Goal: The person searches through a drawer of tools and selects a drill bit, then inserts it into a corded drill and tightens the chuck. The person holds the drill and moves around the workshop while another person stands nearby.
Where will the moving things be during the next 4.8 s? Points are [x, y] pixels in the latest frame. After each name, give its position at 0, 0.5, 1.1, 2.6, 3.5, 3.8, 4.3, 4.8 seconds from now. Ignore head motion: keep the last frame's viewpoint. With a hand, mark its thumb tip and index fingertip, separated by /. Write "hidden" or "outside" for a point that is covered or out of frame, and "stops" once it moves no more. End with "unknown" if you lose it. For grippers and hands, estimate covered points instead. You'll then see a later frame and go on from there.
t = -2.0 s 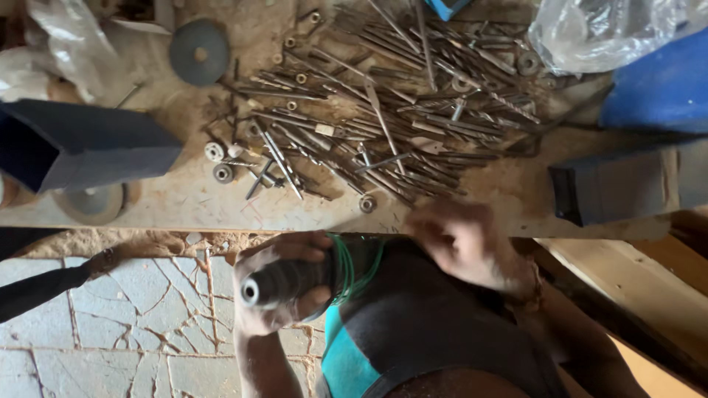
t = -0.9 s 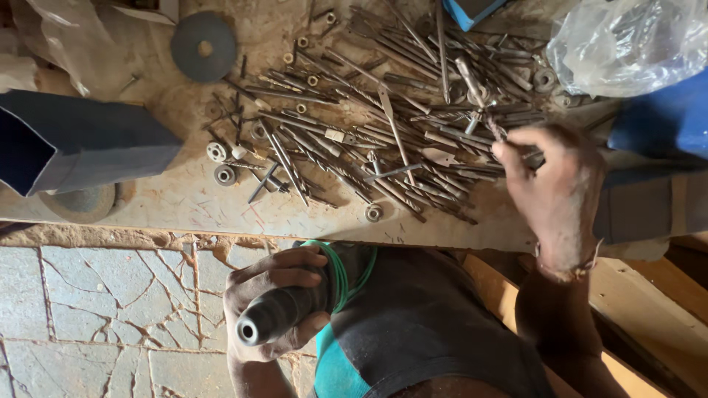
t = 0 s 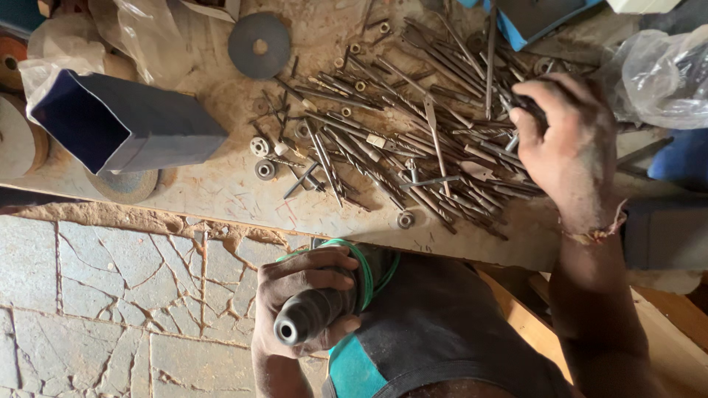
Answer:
corded drill with green cord: [326, 298] [324, 294] [338, 290] [349, 276] [354, 282] [356, 277] [357, 277] [351, 278]
long masonry drill bit: [511, 102] [518, 103] hidden [530, 114] stops
left hand: [360, 324]/[347, 278] [362, 324]/[354, 280] [376, 319]/[367, 275] [394, 304]/[373, 259] [388, 310]/[383, 269] [387, 310]/[382, 267] [386, 309]/[383, 268] [384, 305]/[378, 259]
right hand: [516, 106]/[524, 92] [527, 104]/[534, 99] [457, 131]/[462, 124] [509, 193]/[510, 188] [452, 187]/[458, 176] [462, 187]/[463, 179] [488, 181]/[494, 174] [507, 172]/[505, 169]

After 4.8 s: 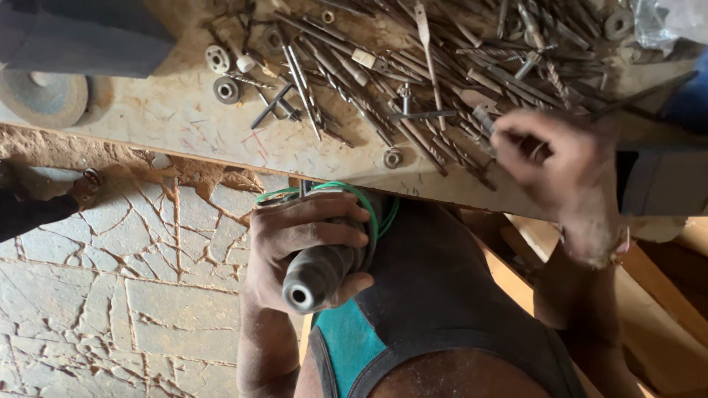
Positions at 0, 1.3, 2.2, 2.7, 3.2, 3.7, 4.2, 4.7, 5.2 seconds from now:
corded drill with green cord: [330, 256] [335, 246] [331, 256] [330, 261] [331, 269] [343, 269] [344, 272] [345, 270] [351, 269]
left hand: [368, 283]/[360, 235] [384, 276]/[361, 230] [380, 286]/[363, 237] [380, 290]/[362, 241] [376, 298]/[364, 250] [383, 302]/[375, 261] [383, 309]/[378, 267] [382, 304]/[375, 261] [386, 305]/[383, 256]
right hand: [500, 132]/[498, 129] [492, 137]/[499, 125] [502, 157]/[509, 149] [484, 138]/[491, 111] [462, 155]/[458, 143] [459, 150]/[461, 127] [416, 155]/[416, 135] [438, 102]/[426, 88] [546, 67]/[547, 48]

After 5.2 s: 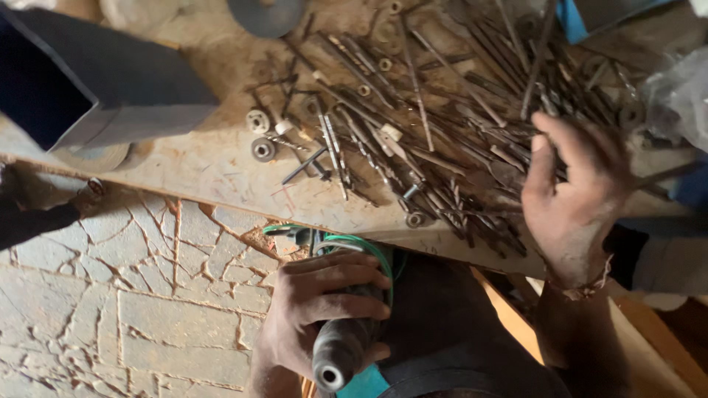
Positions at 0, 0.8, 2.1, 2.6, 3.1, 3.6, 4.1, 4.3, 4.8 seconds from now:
corded drill with green cord: [348, 318] [379, 300] [373, 285] [371, 285] [379, 293] [381, 298] [387, 305] [387, 308] [387, 313]
long masonry drill bit: [542, 144] [542, 144] [572, 99] [690, 151] [640, 97] [637, 112] [618, 125] [682, 112] [667, 132]
left hand: [380, 355]/[381, 310] [409, 331]/[402, 293] [395, 320]/[390, 286] [399, 322]/[392, 286] [406, 335]/[395, 298] [404, 343]/[395, 303] [413, 352]/[403, 311] [412, 352]/[403, 312] [426, 354]/[421, 317]
right hand: [542, 132]/[543, 117] [541, 196]/[514, 168] [531, 185]/[549, 171] [618, 212]/[646, 207] [555, 119]/[569, 117] [568, 133]/[574, 139] [542, 146]/[555, 113] [598, 124]/[609, 125] [565, 115]/[574, 109]

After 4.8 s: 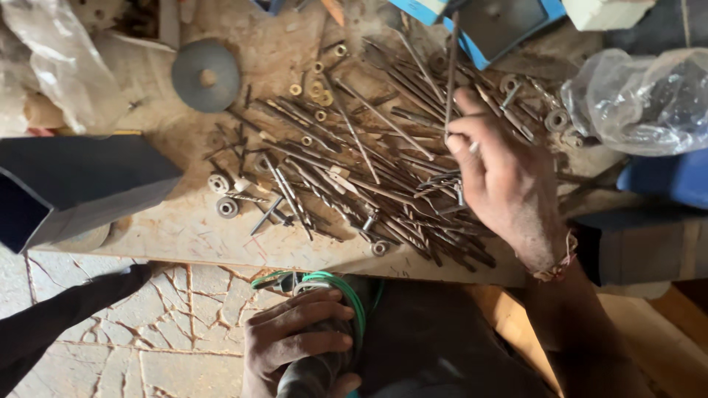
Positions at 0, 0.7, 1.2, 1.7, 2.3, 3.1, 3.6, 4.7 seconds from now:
corded drill with green cord: [319, 343] [311, 338] [305, 341] [298, 346] [295, 305] [319, 245] [307, 259] [273, 291]
wooden tool drawer: hidden hidden hidden hidden hidden hidden [262, 181] [236, 236]
long masonry drill bit: [470, 144] [440, 168] [399, 184] [345, 204] [345, 204] hidden hidden hidden
left hand: [364, 379]/[348, 341] [356, 371]/[342, 333] [355, 367]/[342, 331] [340, 388]/[322, 350] [304, 299]/[293, 272] [270, 209]/[253, 200] [270, 175]/[267, 182] [235, 305]/[229, 293]
right hand: [454, 135]/[461, 128] [455, 140]/[454, 134] [410, 145]/[454, 86] [352, 365]/[309, 279] [337, 342]/[301, 259] [342, 287]/[329, 220] [344, 296]/[323, 230] [319, 326]/[288, 265]

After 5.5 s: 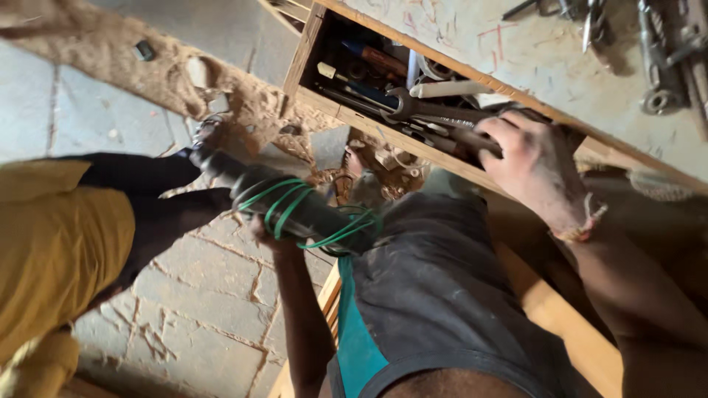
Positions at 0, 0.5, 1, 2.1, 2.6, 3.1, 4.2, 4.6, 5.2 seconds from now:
corded drill with green cord: [282, 205] [268, 213] [271, 221] outside outside outside outside hidden hidden
wooden tool drawer: [426, 99] [426, 99] [426, 99] [485, 163] [456, 145] [454, 140] [457, 122] [463, 102] [474, 103]
off-white stick: [473, 139] [457, 139] [475, 171] hidden [487, 179] stops
left hand: [254, 222]/[271, 187] [230, 234]/[250, 201] [238, 238]/[255, 205] outside unknown
right hand: [482, 147]/[482, 127] [489, 155]/[485, 137] [517, 195]/[519, 183] [475, 216]/[504, 213] [462, 208]/[485, 196] [509, 213]/[535, 204] [551, 199]/[535, 191] [546, 202]/[543, 198] [536, 205]/[535, 205]

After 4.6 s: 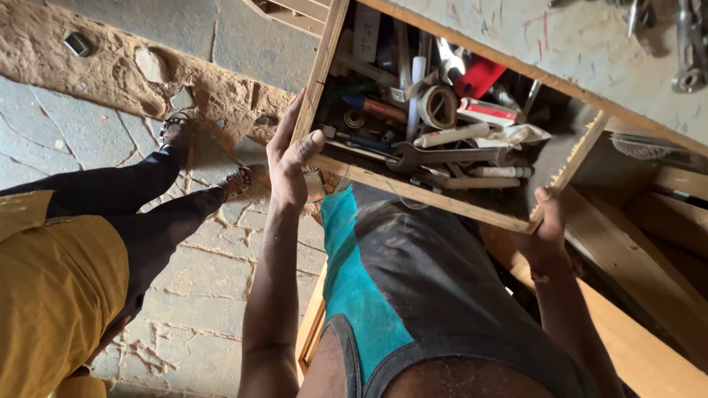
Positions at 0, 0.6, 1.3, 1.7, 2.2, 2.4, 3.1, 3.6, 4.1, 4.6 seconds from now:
wooden tool drawer: [442, 116] [453, 116] [436, 109] [408, 106] [408, 105] [410, 106] [426, 111] [434, 114] [430, 118] [429, 123]
large open-ended wrench: [451, 156] [451, 156] [451, 156] [451, 156] [451, 156] [451, 156] [451, 156] [451, 156] [447, 137] [505, 96]
small red and white box: [488, 113] [488, 113] [488, 113] [488, 113] [406, 139] [402, 143] [510, 91] [485, 125] stops
small white tube: [503, 138] [503, 138] [503, 138] [503, 138] [432, 122] [430, 126] [496, 87] [496, 87] [496, 87] hidden
left hand: [318, 140]/[303, 93] [319, 145]/[307, 101] [293, 151]/[284, 121] [345, 174]/[346, 154] [343, 168]/[345, 154] [343, 168]/[346, 154] [358, 168]/[356, 142] [367, 171]/[364, 145] stops
right hand: [527, 201]/[524, 198] [518, 205]/[517, 205] [513, 193]/[502, 186] [495, 206]/[511, 199] [417, 164]/[397, 145] [422, 176]/[400, 160] [561, 103]/[554, 107] [446, 170]/[449, 152] [467, 143]/[477, 140] [523, 123]/[537, 113]

